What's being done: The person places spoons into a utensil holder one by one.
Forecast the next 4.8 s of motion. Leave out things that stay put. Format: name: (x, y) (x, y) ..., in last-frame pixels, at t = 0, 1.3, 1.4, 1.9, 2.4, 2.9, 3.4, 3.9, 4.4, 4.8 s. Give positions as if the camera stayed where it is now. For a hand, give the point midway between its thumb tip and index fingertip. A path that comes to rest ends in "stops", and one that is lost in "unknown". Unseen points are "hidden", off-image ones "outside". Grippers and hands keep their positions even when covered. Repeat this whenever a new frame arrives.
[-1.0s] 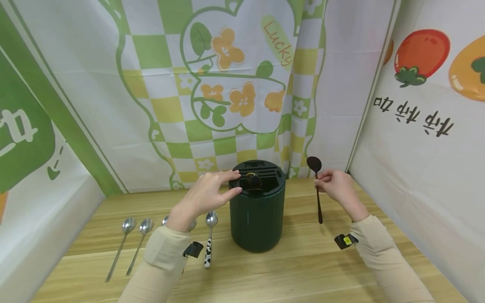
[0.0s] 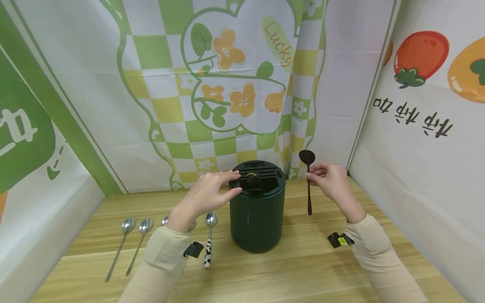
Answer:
dark brown long-handled spoon: (308, 181) (297, 169) (297, 169) (295, 163) (293, 157) (293, 151) (287, 145) (279, 149) (277, 150) (276, 153)
right hand: (300, 173) (289, 163) (288, 162) (286, 157) (285, 151) (285, 144) (280, 140) (272, 142) (269, 144) (268, 147)

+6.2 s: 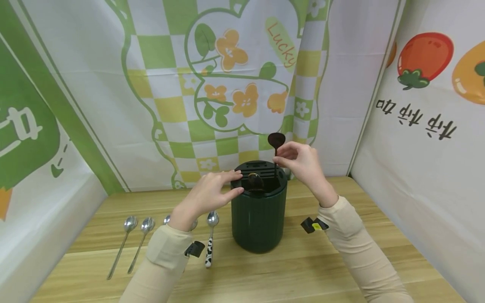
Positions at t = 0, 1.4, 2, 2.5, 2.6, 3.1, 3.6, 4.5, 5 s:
right hand: (268, 157) (268, 164) (272, 168) (269, 177) (268, 178) (265, 183) stops

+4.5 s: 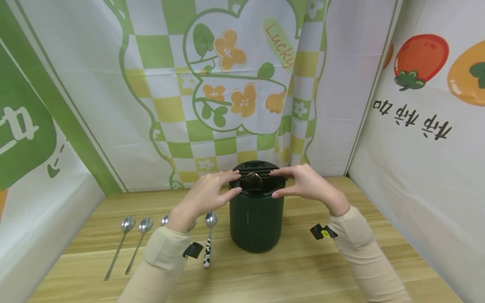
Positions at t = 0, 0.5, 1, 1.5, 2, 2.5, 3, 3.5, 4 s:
left hand: (235, 181) (234, 182) (231, 182) (213, 188) (206, 207) (205, 216) (206, 219) (206, 224) (205, 224)

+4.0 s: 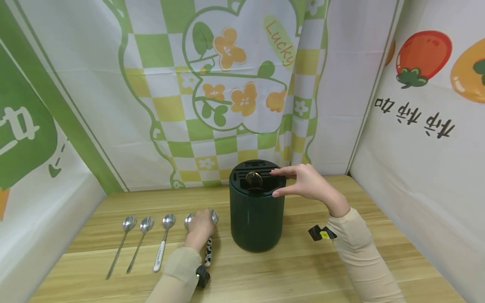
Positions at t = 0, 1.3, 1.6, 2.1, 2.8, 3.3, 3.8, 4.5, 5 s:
spoon with cow-print handle: (210, 238) (212, 238) (213, 238) (213, 236) (215, 227) (215, 220) (217, 212) (217, 202) (218, 194)
left hand: (206, 223) (207, 226) (207, 226) (208, 223) (205, 217) (208, 213) (210, 203) (212, 194) (211, 186)

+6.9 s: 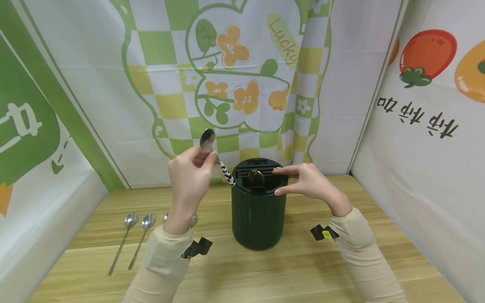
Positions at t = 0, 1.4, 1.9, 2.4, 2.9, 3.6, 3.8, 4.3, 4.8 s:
spoon with cow-print handle: (217, 159) (238, 160) (239, 161) (239, 162) (240, 162) (243, 166) (247, 168) (268, 174) (268, 174)
left hand: (210, 154) (231, 155) (234, 158) (234, 159) (235, 160) (238, 167) (239, 166) (231, 163) (218, 169)

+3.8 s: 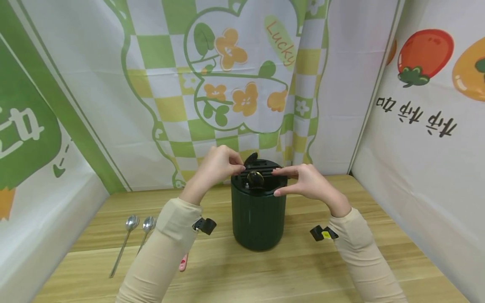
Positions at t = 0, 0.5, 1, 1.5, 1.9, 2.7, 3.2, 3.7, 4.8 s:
spoon with cow-print handle: (246, 169) (267, 175) stops
left hand: (238, 168) (230, 164) (218, 170) (212, 184) (207, 195) (194, 212) (186, 221) (184, 227) (186, 230)

